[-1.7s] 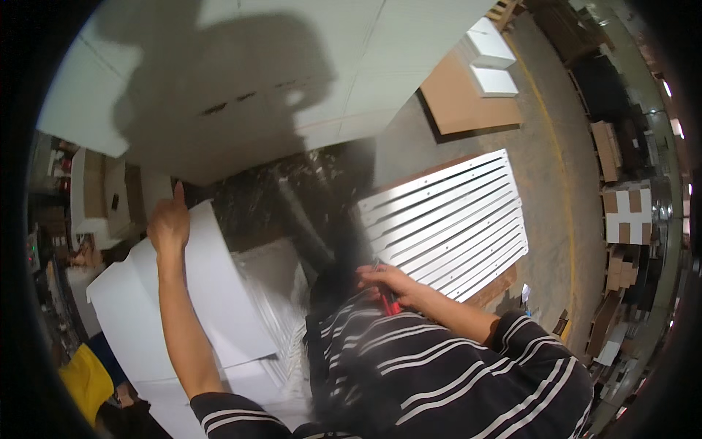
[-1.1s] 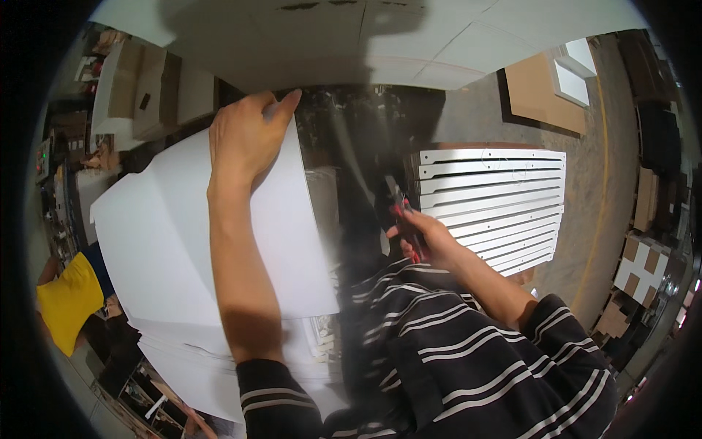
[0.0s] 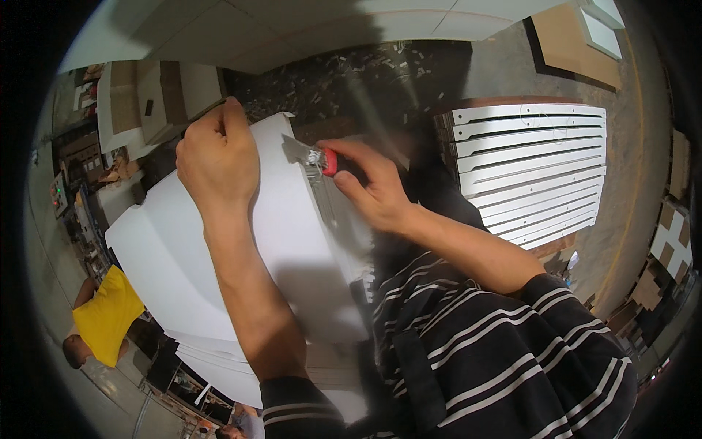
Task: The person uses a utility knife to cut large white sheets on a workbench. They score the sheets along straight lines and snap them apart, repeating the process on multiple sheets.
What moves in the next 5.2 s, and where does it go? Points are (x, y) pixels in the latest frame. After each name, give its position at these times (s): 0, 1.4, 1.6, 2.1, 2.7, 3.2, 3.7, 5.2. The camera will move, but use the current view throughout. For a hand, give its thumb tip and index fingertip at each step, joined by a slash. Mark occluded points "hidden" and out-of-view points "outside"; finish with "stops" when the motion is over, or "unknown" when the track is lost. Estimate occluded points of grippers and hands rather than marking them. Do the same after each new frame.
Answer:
red and black utility knife: (327, 161) (328, 163) (352, 181) (396, 147) (389, 131) (399, 119) (415, 116) (403, 134)
large white notched panel: (236, 247) (235, 248) (237, 243) (231, 270) (260, 246) (263, 242) (272, 244) (276, 242)
left hand: (232, 98)/(237, 123) (236, 105)/(237, 129) (257, 103)/(249, 121) (305, 116)/(294, 127) (128, 217)/(127, 223) (125, 221)/(125, 228) (122, 223)/(123, 232) (120, 221)/(120, 232)
right hand: (332, 179)/(325, 144) (328, 172)/(329, 158) (355, 184)/(351, 174) (395, 143)/(391, 121) (423, 137)/(379, 121) (429, 124)/(385, 104) (440, 117)/(396, 105) (429, 133)/(387, 121)

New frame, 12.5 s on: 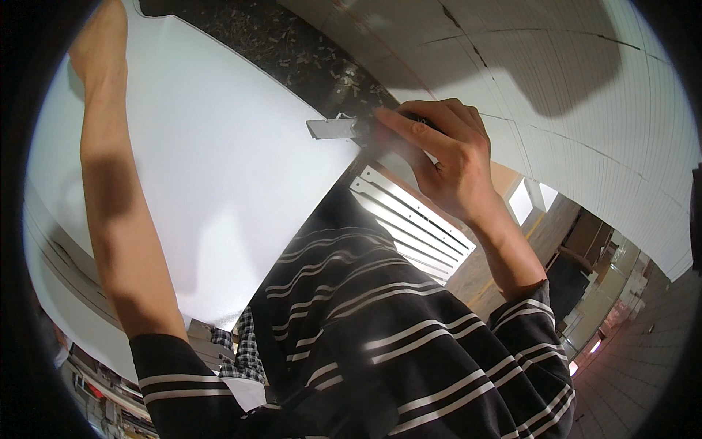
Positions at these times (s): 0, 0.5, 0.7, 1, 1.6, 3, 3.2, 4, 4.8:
red and black utility knife: (378, 128) (355, 102) (334, 84) (308, 55) (326, 41) outside outside outside outside
large white notched panel: hidden hidden hidden (202, 152) (181, 132) (153, 106) (150, 106) (150, 107) (142, 106)
right hand: (395, 144)/(382, 116) (375, 116)/(357, 86) (356, 96)/(339, 68) (322, 66)/(308, 41) (351, 47)/(324, 21) outside outside outside outside

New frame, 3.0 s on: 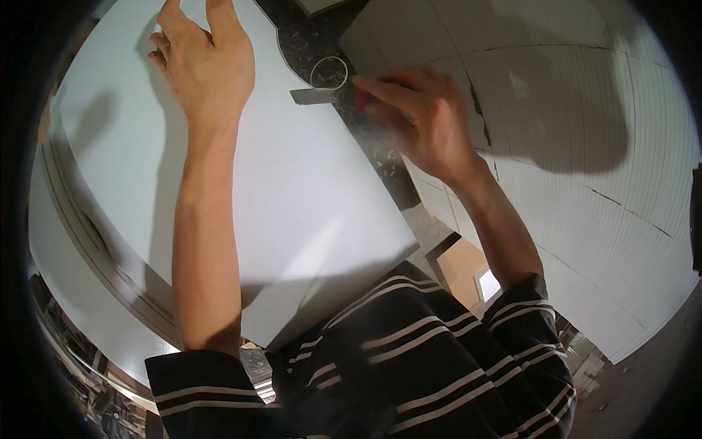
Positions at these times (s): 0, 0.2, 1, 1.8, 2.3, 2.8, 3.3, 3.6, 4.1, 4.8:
red and black utility knife: (360, 98) (352, 90) (331, 76) (308, 31) outside outside outside outside outside outside
large white notched panel: (236, 165) (235, 165) (230, 161) (226, 161) (214, 150) (196, 125) (189, 126) (189, 124) (158, 102) (157, 98)
left hand: outside outside outside outside (248, 13)/outside (280, 43)/outside (292, 53)/(256, 1) (277, 58)/(244, 2) (215, 14)/outside (167, 8)/(157, 6)
right hand: (370, 108)/(358, 88) (364, 100)/(352, 81) (349, 83)/(336, 63) (316, 43)/(310, 28) (289, 4)/outside outside outside outside outside outside

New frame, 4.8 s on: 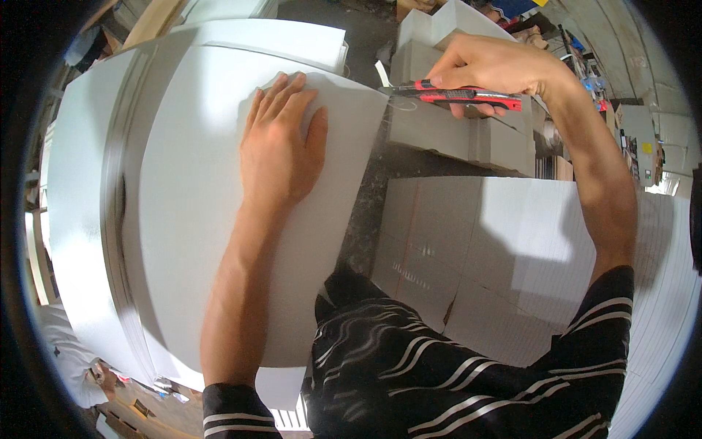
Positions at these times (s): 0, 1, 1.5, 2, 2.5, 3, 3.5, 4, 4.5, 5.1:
red and black utility knife: (448, 94) (389, 104) (384, 102) (385, 101) (360, 221) (393, 113) (357, 181) (335, 207) (334, 256) (335, 138)
large white notched panel: (247, 198) (267, 189) (262, 190) (261, 189) (262, 191) (263, 191) (256, 186) (242, 163) (230, 156) (224, 183)
left hand: (316, 111)/(311, 91) (281, 87)/(280, 78) (280, 90)/(280, 80) (278, 89)/(283, 78) (282, 88)/(284, 75) (282, 85)/(281, 74) (279, 78)/(281, 65) (276, 43)/(280, 35) (276, 26)/(272, 16) (228, 80)/(209, 50)
right hand: (439, 84)/(437, 98) (379, 113)/(381, 85) (381, 112)/(374, 85) (384, 112)/(373, 86) (345, 226)/(326, 208) (383, 117)/(387, 93) (342, 187)/(335, 164) (326, 221)/(317, 193) (325, 262)/(302, 245) (328, 145)/(330, 114)

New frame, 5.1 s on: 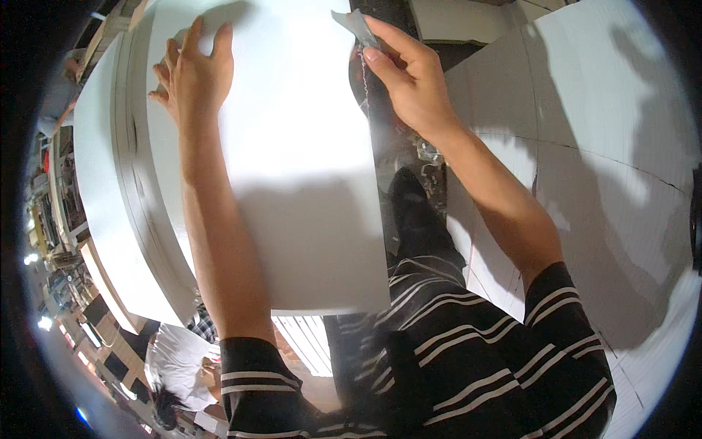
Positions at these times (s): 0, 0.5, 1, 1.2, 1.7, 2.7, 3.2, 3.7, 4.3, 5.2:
red and black utility knife: (373, 46) (397, 101) (435, 246) (441, 292) (371, 89) (464, 231) (431, 152) (438, 166) (425, 246) (402, 256)
large white notched panel: (263, 137) (274, 134) (280, 130) (282, 129) (267, 141) (306, 168) (279, 222) (49, 131) (257, 105) (278, 132)
left hand: (228, 36)/(194, 21) (229, 29)/(195, 14) (235, 10)/(198, 6) (239, 3)/(201, 1) (214, 18)/(181, 17) (382, 259)/(385, 228) (307, 314)/(320, 297) unknown
right hand: (366, 56)/(356, 21) (393, 108)/(358, 93) (409, 266)/(377, 257) (421, 312)/(393, 312) (369, 107)/(342, 86) (450, 239)/(449, 219) (415, 157)/(411, 147) (427, 161)/(421, 147) (439, 234)/(427, 223) (401, 273)/(409, 258)

